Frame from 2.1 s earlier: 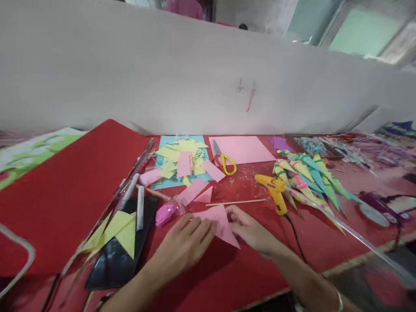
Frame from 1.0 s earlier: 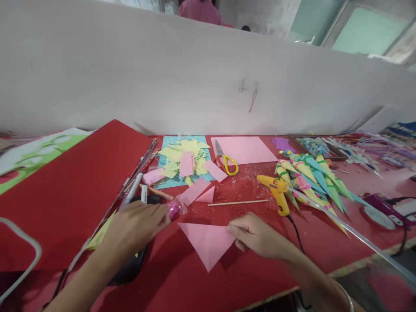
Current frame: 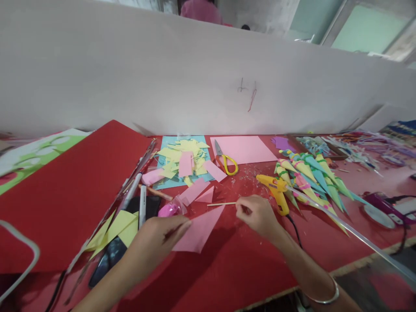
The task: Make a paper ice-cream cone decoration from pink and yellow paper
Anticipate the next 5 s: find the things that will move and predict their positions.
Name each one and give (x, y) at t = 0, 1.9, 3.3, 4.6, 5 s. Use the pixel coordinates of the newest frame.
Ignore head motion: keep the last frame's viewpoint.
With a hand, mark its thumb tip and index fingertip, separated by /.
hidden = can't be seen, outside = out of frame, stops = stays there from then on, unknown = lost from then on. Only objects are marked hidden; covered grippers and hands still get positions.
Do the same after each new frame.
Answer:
pink origami paper: (200, 231) (199, 213) (204, 209) (209, 221) (207, 227)
right hand: (240, 209)/(239, 217) (219, 214)/(212, 201) (209, 218)/(212, 223) (208, 227)/(208, 230) (206, 235)/(207, 239)

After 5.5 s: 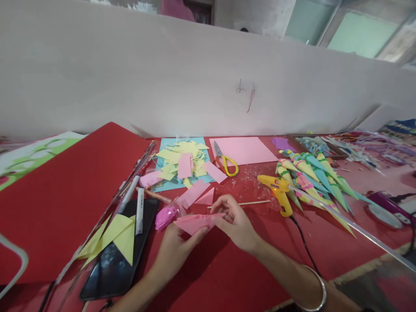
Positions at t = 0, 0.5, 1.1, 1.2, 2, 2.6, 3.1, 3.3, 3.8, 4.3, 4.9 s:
pink origami paper: (198, 223) (198, 221) (195, 219) (196, 219) (199, 224) (200, 228) (206, 223) (208, 225) (209, 221) (208, 223) (207, 217)
left hand: (206, 226)/(206, 231) (204, 225)/(199, 237) (205, 223)/(201, 233) (204, 223)/(200, 235) (201, 224)/(202, 232) (207, 226)/(207, 249) (210, 230)/(194, 251) (210, 232)/(196, 254) (208, 228)/(201, 247) (211, 232)/(200, 245) (204, 220)/(197, 244)
right hand: (213, 218)/(215, 211) (213, 211)/(211, 227) (213, 208)/(207, 224) (213, 208)/(207, 224) (210, 217)/(206, 225) (205, 225)/(213, 241) (211, 221)/(219, 230) (210, 227)/(218, 233) (214, 217)/(226, 227) (210, 224)/(224, 232) (210, 230)/(207, 201)

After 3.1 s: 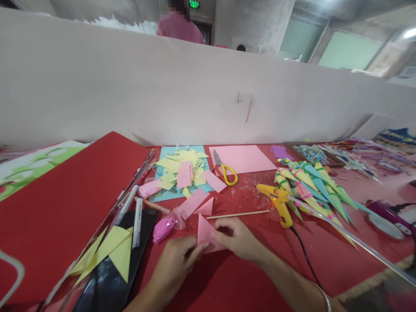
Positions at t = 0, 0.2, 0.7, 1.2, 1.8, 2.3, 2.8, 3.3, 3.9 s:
left hand: (211, 241)/(193, 264) (210, 244)/(196, 268) (208, 240)/(200, 260) (212, 244)/(200, 258) (204, 231)/(196, 257) (204, 232)/(198, 256) (211, 238)/(205, 265) (210, 230)/(201, 256) (212, 240)/(211, 260)
right hand: (211, 232)/(220, 242) (211, 238)/(219, 245) (214, 228)/(227, 238) (211, 235)/(225, 243) (210, 241)/(207, 211) (210, 241)/(206, 236) (210, 234)/(213, 222) (218, 225)/(205, 226) (209, 233)/(213, 236)

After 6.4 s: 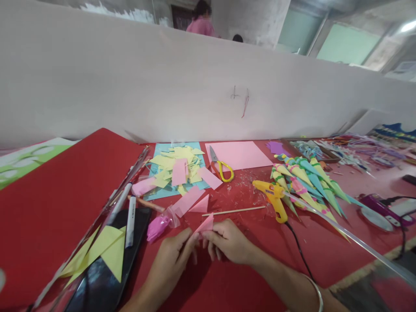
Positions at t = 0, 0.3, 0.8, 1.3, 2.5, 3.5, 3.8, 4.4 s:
pink origami paper: (205, 228) (206, 228) (198, 246) (196, 254) (202, 219) (214, 203) (213, 205) (220, 211)
left hand: (199, 235)/(196, 256) (198, 233)/(198, 258) (198, 240)/(191, 260) (198, 240)/(195, 258) (195, 234)/(193, 255) (199, 240)/(189, 262) (189, 233)/(191, 242) (193, 212)/(196, 201)
right hand: (201, 233)/(206, 251) (202, 234)/(210, 251) (195, 262)/(207, 270) (195, 267)/(207, 272) (203, 228)/(206, 243) (217, 210)/(219, 214) (217, 210)/(216, 211) (222, 204)/(221, 205)

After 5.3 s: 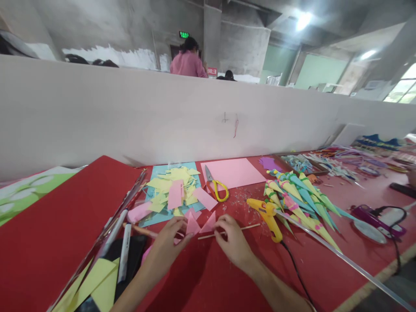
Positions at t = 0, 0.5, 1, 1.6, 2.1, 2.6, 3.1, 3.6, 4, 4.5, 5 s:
folded pink paper triangle: (192, 224) (190, 225) (201, 238) (204, 234) (208, 238) (207, 233) (208, 237) (209, 237) (209, 237) (209, 240) (206, 241)
thin wooden skewer: (229, 231) (222, 237) (226, 240) (225, 239) (225, 238) (228, 236) (226, 244) (224, 248) (225, 249) (226, 248) (219, 248)
left hand: (191, 231)/(189, 234) (186, 229)/(187, 219) (197, 237)/(203, 236) (201, 240)/(206, 235) (199, 240)/(205, 240) (196, 237)/(195, 255) (195, 236)/(194, 252) (199, 241)/(204, 247) (199, 241)/(204, 252) (201, 240)/(200, 257) (200, 238)/(201, 256)
right hand: (218, 232)/(212, 232) (212, 241)/(210, 246) (208, 244)/(209, 249) (206, 241)/(206, 249) (209, 241)/(202, 241) (209, 237)/(202, 241) (208, 241)/(204, 246) (206, 244)/(199, 248) (206, 245)/(193, 240) (206, 247)/(201, 246) (205, 244)/(206, 250)

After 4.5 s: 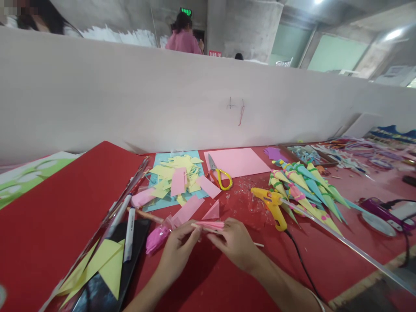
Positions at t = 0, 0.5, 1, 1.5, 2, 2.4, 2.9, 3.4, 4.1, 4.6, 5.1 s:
folded pink paper triangle: (211, 226) (208, 228) (207, 223) (208, 224) (210, 227) (210, 227) (209, 230) (209, 233) (201, 247) (200, 255) (200, 249)
thin wooden skewer: (228, 235) (221, 234) (230, 231) (227, 236) (228, 238) (228, 238) (228, 239) (230, 239) (226, 246) (228, 247) (226, 237)
left hand: (203, 226)/(202, 242) (202, 225)/(203, 241) (203, 223)/(208, 236) (200, 228)/(204, 236) (200, 225)/(202, 242) (199, 225)/(200, 242) (200, 224)/(200, 241) (198, 230)/(200, 240) (189, 247)/(190, 262) unknown
right hand: (207, 233)/(203, 232) (207, 231)/(208, 236) (209, 228)/(210, 233) (208, 232)/(203, 239) (206, 234)/(201, 242) (206, 235)/(195, 233) (206, 234)/(200, 240) (205, 236)/(203, 246) (199, 251)/(200, 257) (200, 258)/(206, 261) (195, 255)/(198, 254)

